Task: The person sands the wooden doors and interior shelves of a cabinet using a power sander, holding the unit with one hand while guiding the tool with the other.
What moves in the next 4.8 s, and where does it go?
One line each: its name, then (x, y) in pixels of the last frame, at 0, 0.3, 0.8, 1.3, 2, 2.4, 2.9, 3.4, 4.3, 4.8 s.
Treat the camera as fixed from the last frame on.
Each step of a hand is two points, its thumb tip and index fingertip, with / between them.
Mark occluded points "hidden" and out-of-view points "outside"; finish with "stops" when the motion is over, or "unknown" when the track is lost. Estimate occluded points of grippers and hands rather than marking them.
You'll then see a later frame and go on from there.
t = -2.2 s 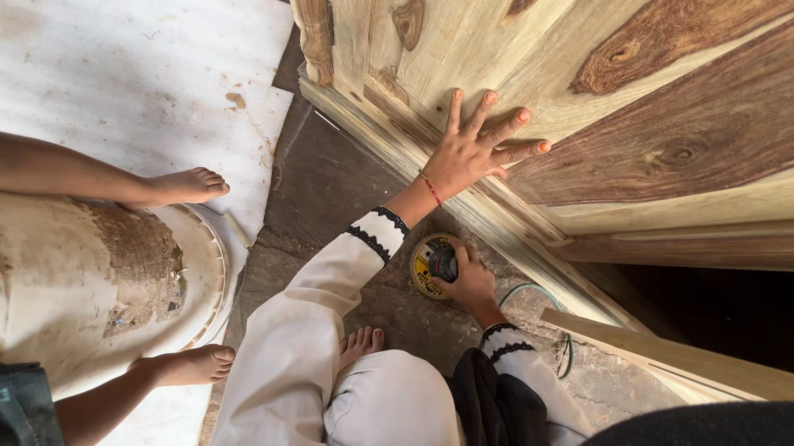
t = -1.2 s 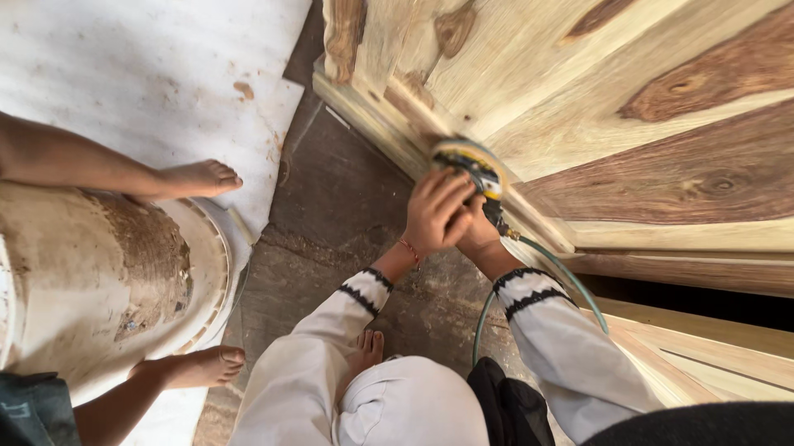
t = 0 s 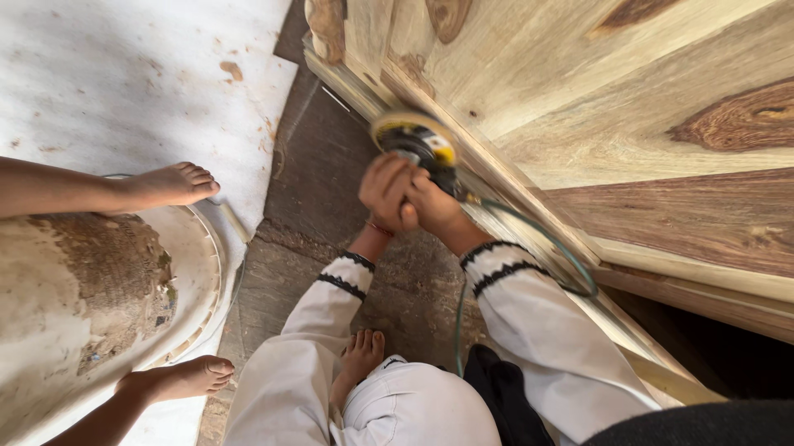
yellow and black power sander with green hose: (416, 149) (442, 174) (455, 188) (396, 138) (355, 102) (427, 169) (447, 199) (356, 128) (425, 318) (464, 331)
wooden cabinet door with brown frame: (664, 382) (664, 382) (664, 382) (664, 382) (664, 382) (664, 382) (664, 382) (664, 382) (664, 382) outside
left hand: (406, 197)/(414, 165) (445, 228)/(447, 194) (469, 246)/(466, 210) (404, 190)/(402, 157) (352, 142)/(355, 112) (431, 215)/(437, 185) (472, 250)/(465, 216) (380, 152)/(373, 128) (580, 365)/(615, 329) outside
right hand: (409, 193)/(411, 180) (435, 213)/(438, 202) (449, 227)/(453, 217) (398, 185)/(399, 175) (367, 159)/(367, 147) (425, 205)/(427, 185) (455, 233)/(456, 218) (383, 166)/(387, 158) (421, 319)/(433, 288) (437, 355)/(456, 329)

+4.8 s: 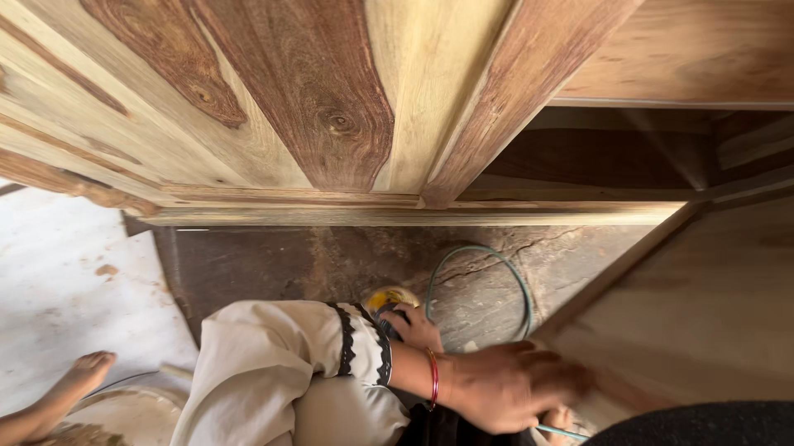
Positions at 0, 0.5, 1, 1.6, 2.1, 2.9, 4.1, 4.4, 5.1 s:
yellow and black power sander with green hose: (392, 311) (419, 317) (587, 234) (542, 229) (531, 206) (441, 188) (436, 184) (359, 177) (520, 178)
wooden cabinet door with dark knotted stripes: (310, 99) (318, 102) (217, 297) (84, 362) (89, 352) (148, 324) stops
wooden cabinet door with brown frame: (689, 310) (774, 235) stops
left hand: (540, 409)/(572, 380) (477, 183)/(468, 174) (470, 317)/(460, 295) outside/(369, 438) outside (473, 202)/(463, 161) (478, 169)/(483, 152) (363, 153)/(371, 147) (588, 165)/(586, 152)
right hand: (385, 345)/(385, 315) (415, 339)/(423, 312) (588, 241)/(616, 248) (532, 233)/(562, 240) (514, 217)/(548, 219) (401, 204)/(400, 185) (383, 183)/(382, 175) (351, 187)/(350, 178) (538, 179)/(537, 167)

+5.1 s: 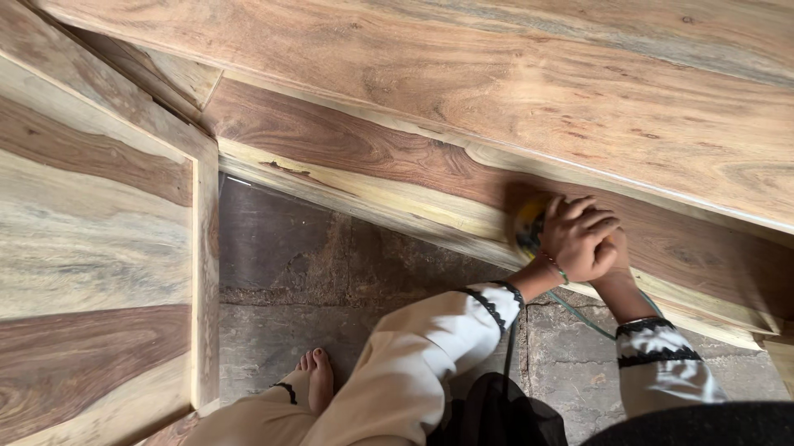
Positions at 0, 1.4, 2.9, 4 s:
yellow and black power sander with green hose: (541, 228) (390, 215) (672, 325) (514, 259)
left hand: (611, 238)/(615, 223) (365, 232)/(339, 221) (493, 195)/(490, 154) (525, 316)/(540, 302)
right hand: (566, 235)/(571, 222) (385, 245)/(367, 227) (662, 329)/(691, 353) (492, 278)/(508, 282)

